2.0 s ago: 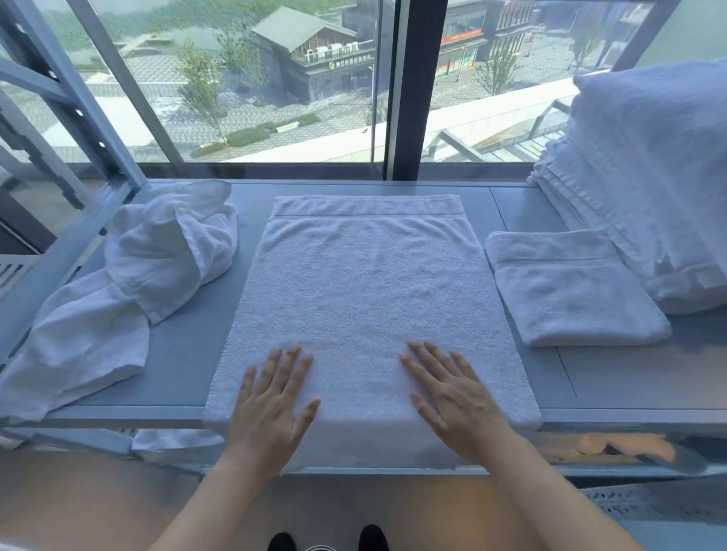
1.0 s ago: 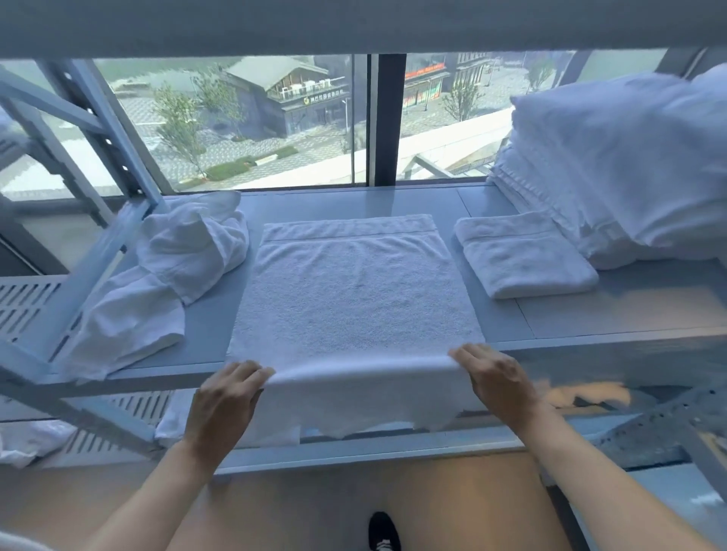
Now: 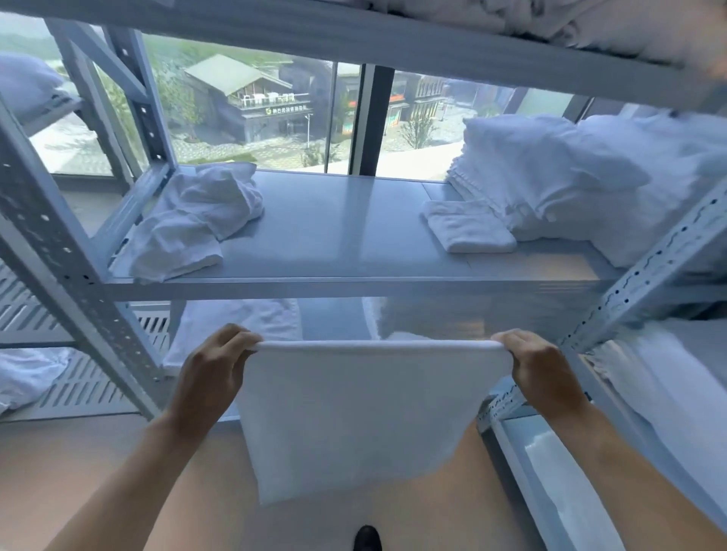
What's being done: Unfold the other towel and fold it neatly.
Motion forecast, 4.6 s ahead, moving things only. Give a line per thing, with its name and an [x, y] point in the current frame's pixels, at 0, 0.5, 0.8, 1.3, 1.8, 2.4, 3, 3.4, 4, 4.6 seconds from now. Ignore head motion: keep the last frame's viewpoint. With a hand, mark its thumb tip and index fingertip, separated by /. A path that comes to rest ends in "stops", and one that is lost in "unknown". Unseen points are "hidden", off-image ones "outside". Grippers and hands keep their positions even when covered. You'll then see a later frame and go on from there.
white terry hand towel: [366, 409] [383, 393] [367, 339] [354, 280] [358, 278] [358, 270] [355, 265] [353, 261] [359, 249] [352, 243]
left hand: [248, 344]/[255, 343] [269, 319]/[277, 317] [261, 298]/[270, 293] [261, 251]/[270, 245] [270, 235]/[280, 231] [275, 240]/[287, 229] [336, 255]/[332, 240] [334, 233]/[329, 221] [333, 272]/[323, 257] [325, 229]/[319, 216]
right hand: [520, 361]/[496, 345] [523, 354]/[506, 342] [487, 323]/[472, 312] [446, 260]/[431, 254] [432, 237]/[420, 235] [363, 259]/[362, 242] [358, 245]/[357, 231] [357, 225]/[357, 212] [397, 264]/[399, 245] [386, 225]/[388, 213]

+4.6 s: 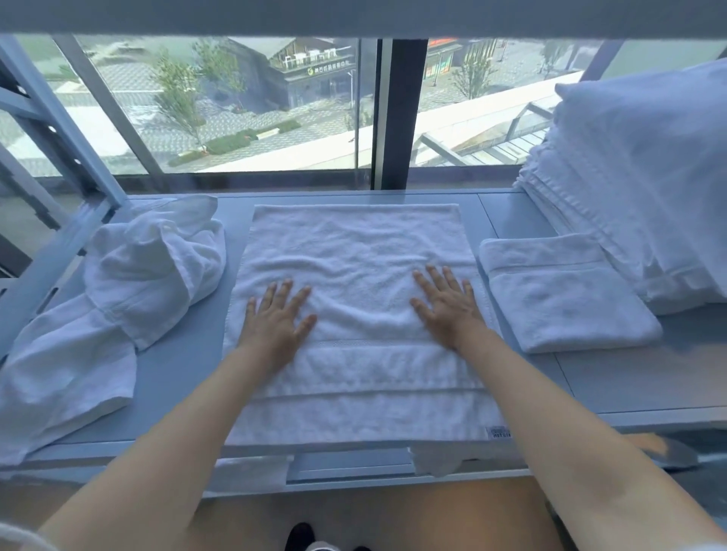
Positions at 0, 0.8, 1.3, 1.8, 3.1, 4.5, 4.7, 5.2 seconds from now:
white terry hand towel: [361, 322] [359, 316] [354, 296] [363, 316] [361, 301] [356, 369] [350, 375] [348, 374]
left hand: [312, 315]/[306, 286] [304, 375]/[326, 345] [256, 347]/[273, 329] [244, 415]/[264, 384] [332, 343]/[330, 313] [336, 380]/[327, 356] [327, 349]/[320, 317] [313, 338]/[305, 306]
right hand: [416, 298]/[420, 270] [422, 372]/[394, 340] [456, 336]/[434, 320] [471, 396]/[448, 369] [374, 334]/[374, 301] [414, 316]/[418, 285] [413, 348]/[417, 314] [425, 293]/[432, 268]

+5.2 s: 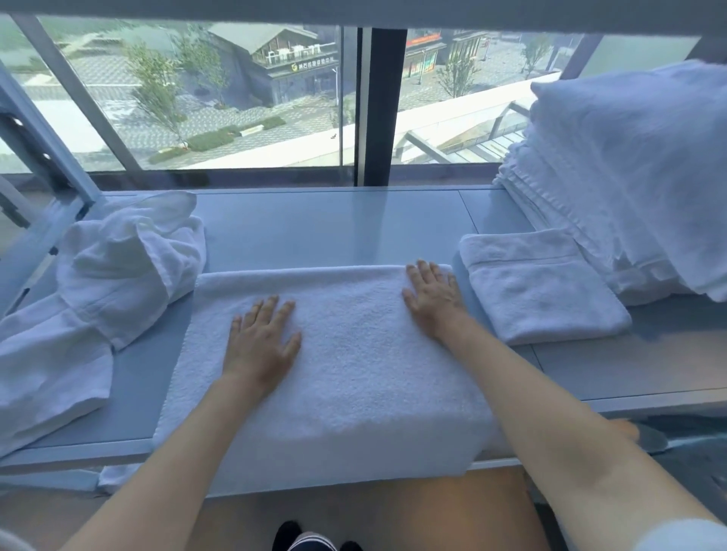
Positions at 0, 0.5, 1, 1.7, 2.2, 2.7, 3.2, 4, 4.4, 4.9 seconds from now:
white terry hand towel: [332, 369] [336, 366] [333, 362] [343, 375] [343, 385] [338, 415] outside outside [375, 481] [336, 386]
left hand: [296, 334]/[288, 302] [261, 288]/[251, 266] [301, 372]/[300, 334] [310, 407]/[306, 363] [264, 451]/[257, 390] [235, 465]/[232, 443] outside outside [197, 497]/[231, 469] [193, 341]/[217, 325]
right hand: [407, 288]/[414, 263] [381, 311]/[385, 280] [392, 359]/[387, 324] [405, 390]/[400, 350] [431, 436]/[426, 371] [455, 443]/[446, 414] outside outside/[553, 548] [536, 430]/[503, 416] [463, 312]/[445, 307]

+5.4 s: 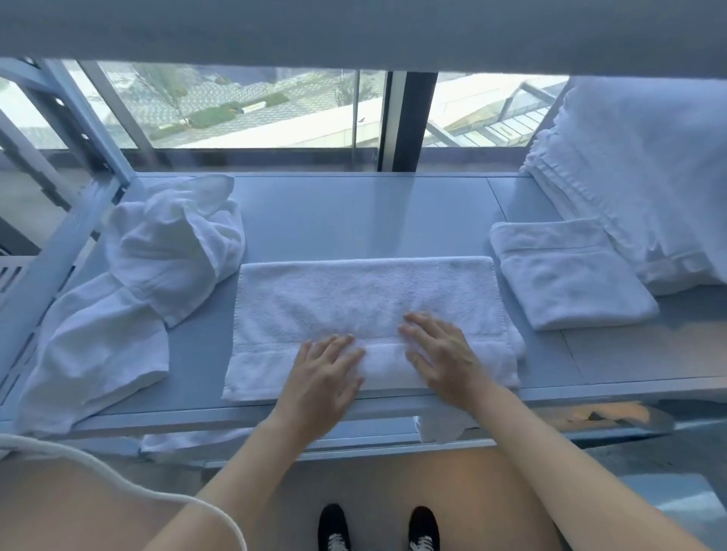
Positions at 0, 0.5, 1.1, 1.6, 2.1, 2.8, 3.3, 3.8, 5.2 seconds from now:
white terry hand towel: [370, 327] [370, 349] [378, 343] [382, 334] [379, 339] [373, 332] [363, 349] [375, 338] [403, 360]
left hand: [359, 376]/[360, 350] [331, 422]/[351, 379] [255, 296]/[267, 285] [245, 338]/[269, 314] [283, 408]/[295, 376] [312, 326]/[305, 293] [300, 354]/[292, 348] [346, 337]/[348, 306] [385, 424]/[387, 376]
right hand: [411, 352]/[403, 330] [430, 417]/[403, 373] [489, 288]/[479, 284] [517, 320]/[488, 306] [508, 394]/[476, 367] [445, 291]/[450, 263] [364, 347]/[378, 308] [385, 348]/[372, 298] [430, 416]/[420, 364]

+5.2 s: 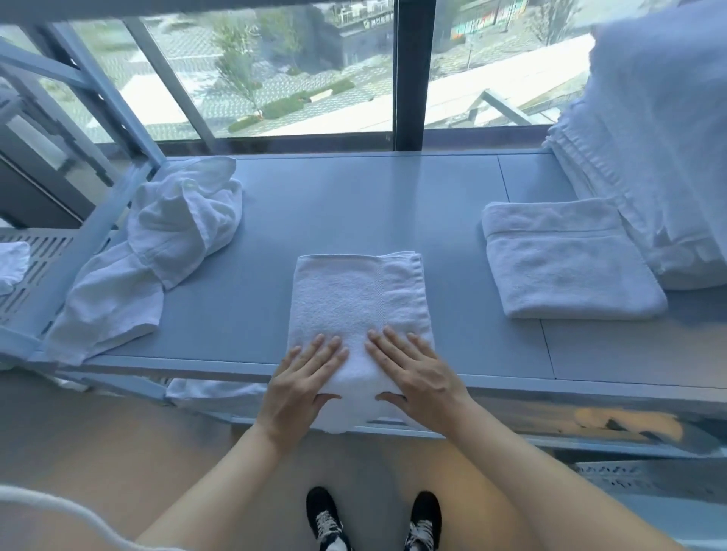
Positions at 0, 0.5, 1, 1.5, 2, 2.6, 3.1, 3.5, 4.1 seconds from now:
white terry hand towel: [359, 335] [289, 387] outside [296, 483] [368, 376] [377, 310] [381, 305] [380, 309] [370, 318]
left hand: [336, 394]/[340, 348] [255, 446]/[269, 426] outside/[121, 539] [252, 468]/[268, 447] [302, 330]/[308, 301] [295, 314]/[320, 291] [338, 372]/[354, 339] [309, 356]/[340, 333] [301, 365]/[330, 358]
right hand: [379, 391]/[374, 340] [340, 444]/[320, 414] [229, 550]/[190, 527] [367, 475]/[341, 450] [410, 312]/[393, 301] [358, 307]/[358, 283] [392, 332]/[386, 315] [397, 350]/[395, 318] [370, 344]/[375, 305]

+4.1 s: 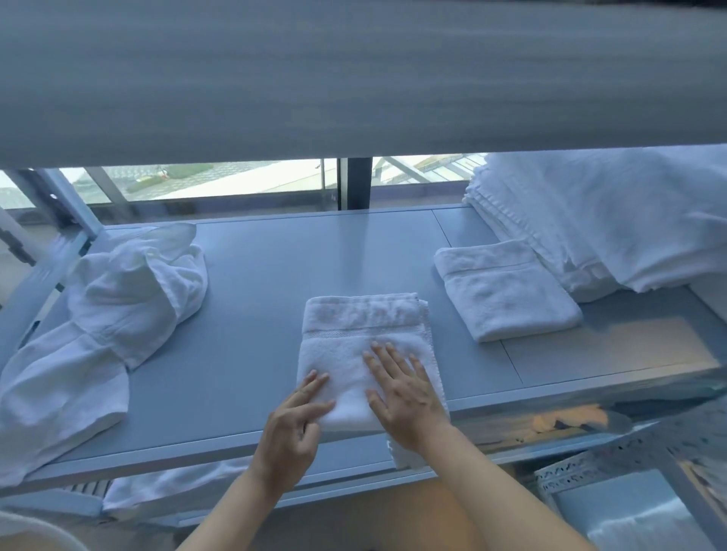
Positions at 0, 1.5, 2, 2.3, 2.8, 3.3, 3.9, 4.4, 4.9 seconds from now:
white terry hand towel: [368, 361] [391, 338] [317, 371] [308, 373] [369, 328] [498, 285] [493, 306] [543, 280] [550, 278]
folded white hand towel: [505, 290] [478, 309] [460, 322] [460, 322] [460, 322] [460, 322] hidden hidden hidden
left hand: [310, 421]/[338, 408] [350, 377]/[338, 345] [277, 397]/[252, 371] [281, 386]/[250, 360] [321, 347]/[302, 313] [428, 306]/[412, 276] [436, 338]/[407, 310] [487, 302]/[460, 277] [452, 299]/[429, 281]
right hand: [371, 387]/[368, 349] [439, 332]/[438, 305] [354, 357]/[374, 331] [337, 354]/[364, 319] [381, 314]/[400, 277] [483, 279]/[501, 248] [453, 321]/[448, 292] [504, 291]/[497, 269] [467, 289]/[463, 265]

